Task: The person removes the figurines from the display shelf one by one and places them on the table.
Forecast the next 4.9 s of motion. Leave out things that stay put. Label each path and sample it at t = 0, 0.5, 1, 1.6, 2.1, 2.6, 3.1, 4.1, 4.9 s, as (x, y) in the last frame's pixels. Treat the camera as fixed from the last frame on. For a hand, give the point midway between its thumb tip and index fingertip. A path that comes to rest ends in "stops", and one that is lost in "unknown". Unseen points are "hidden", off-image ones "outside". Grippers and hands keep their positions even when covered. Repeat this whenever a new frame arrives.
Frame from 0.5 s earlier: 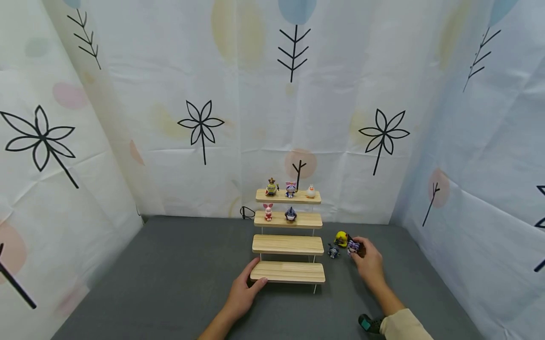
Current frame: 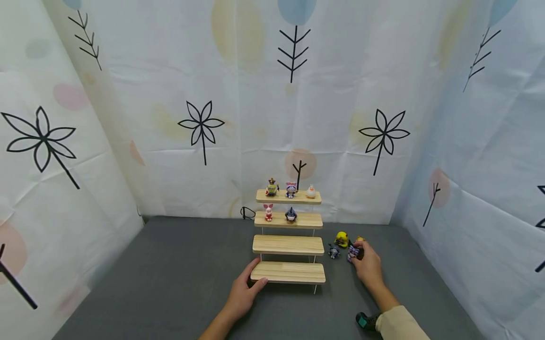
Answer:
dark blue pointed-hat figurine: (290, 215) (290, 215) (290, 215) (290, 215) (290, 215) (290, 215) (290, 215) (291, 216) (307, 215)
right hand: (354, 253) (353, 253) (354, 251) (349, 233) (324, 211) (301, 204) (288, 213) (287, 217) (303, 215)

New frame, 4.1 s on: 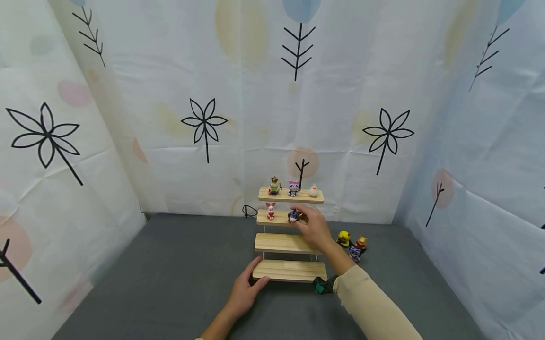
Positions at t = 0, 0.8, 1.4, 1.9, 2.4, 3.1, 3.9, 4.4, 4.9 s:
dark blue pointed-hat figurine: (294, 215) (309, 214) (334, 209) (358, 216) (372, 232) (376, 252) (371, 256) stops
right hand: (289, 216) (305, 214) (332, 208) (357, 215) (371, 231) (377, 252) (374, 256) (379, 258) (381, 254)

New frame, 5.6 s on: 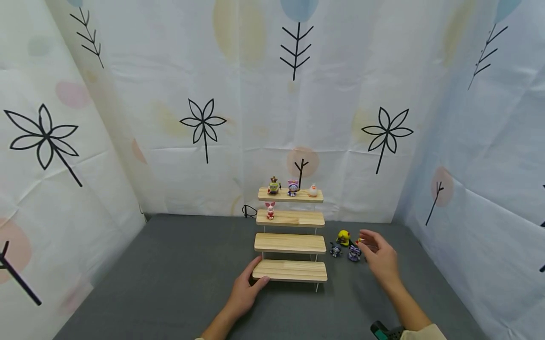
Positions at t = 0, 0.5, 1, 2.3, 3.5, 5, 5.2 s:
pink rabbit figurine: (271, 211) (271, 211) (271, 211) (270, 210) (277, 213) (338, 231) (343, 236)
right hand: (360, 238) (334, 226) (304, 211) (268, 209) (269, 214) (335, 229) (340, 235)

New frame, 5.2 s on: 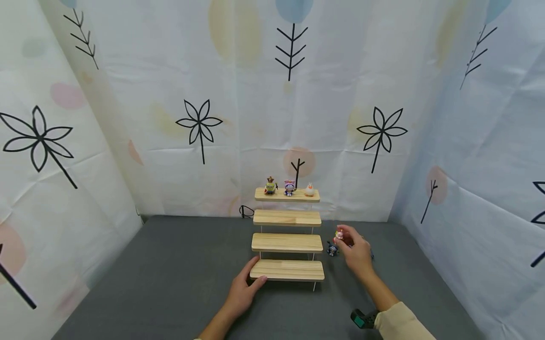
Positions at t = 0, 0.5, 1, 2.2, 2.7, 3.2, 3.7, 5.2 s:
pink rabbit figurine: (339, 235) (338, 251) (334, 258) stops
right hand: (336, 234) (335, 251) (333, 259) (335, 264) (343, 258) (338, 227) (321, 198) (307, 192)

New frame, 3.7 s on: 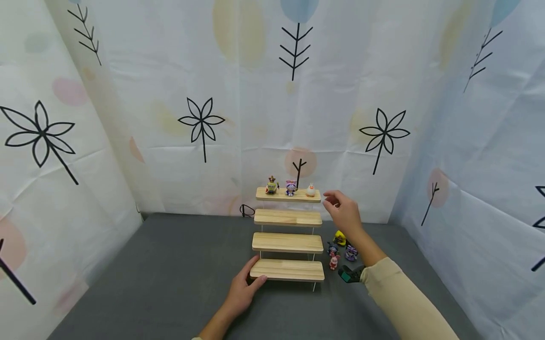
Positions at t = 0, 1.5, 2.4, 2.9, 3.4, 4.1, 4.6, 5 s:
round white figurine: (310, 191) (312, 194) (322, 205) (331, 221) (339, 242) (347, 260) (348, 266) (348, 267)
right hand: (323, 198) (309, 192) (321, 203) (330, 220) (338, 241) (346, 260) (348, 269) (349, 269)

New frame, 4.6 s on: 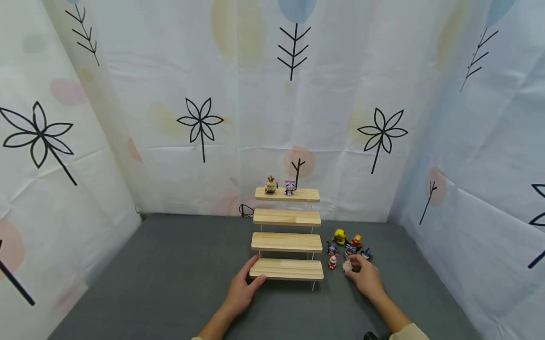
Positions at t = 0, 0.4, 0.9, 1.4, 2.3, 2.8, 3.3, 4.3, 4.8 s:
right hand: (347, 268) (348, 268) (352, 265) (352, 241) (318, 200) (298, 186) (285, 186) (286, 188) (292, 190)

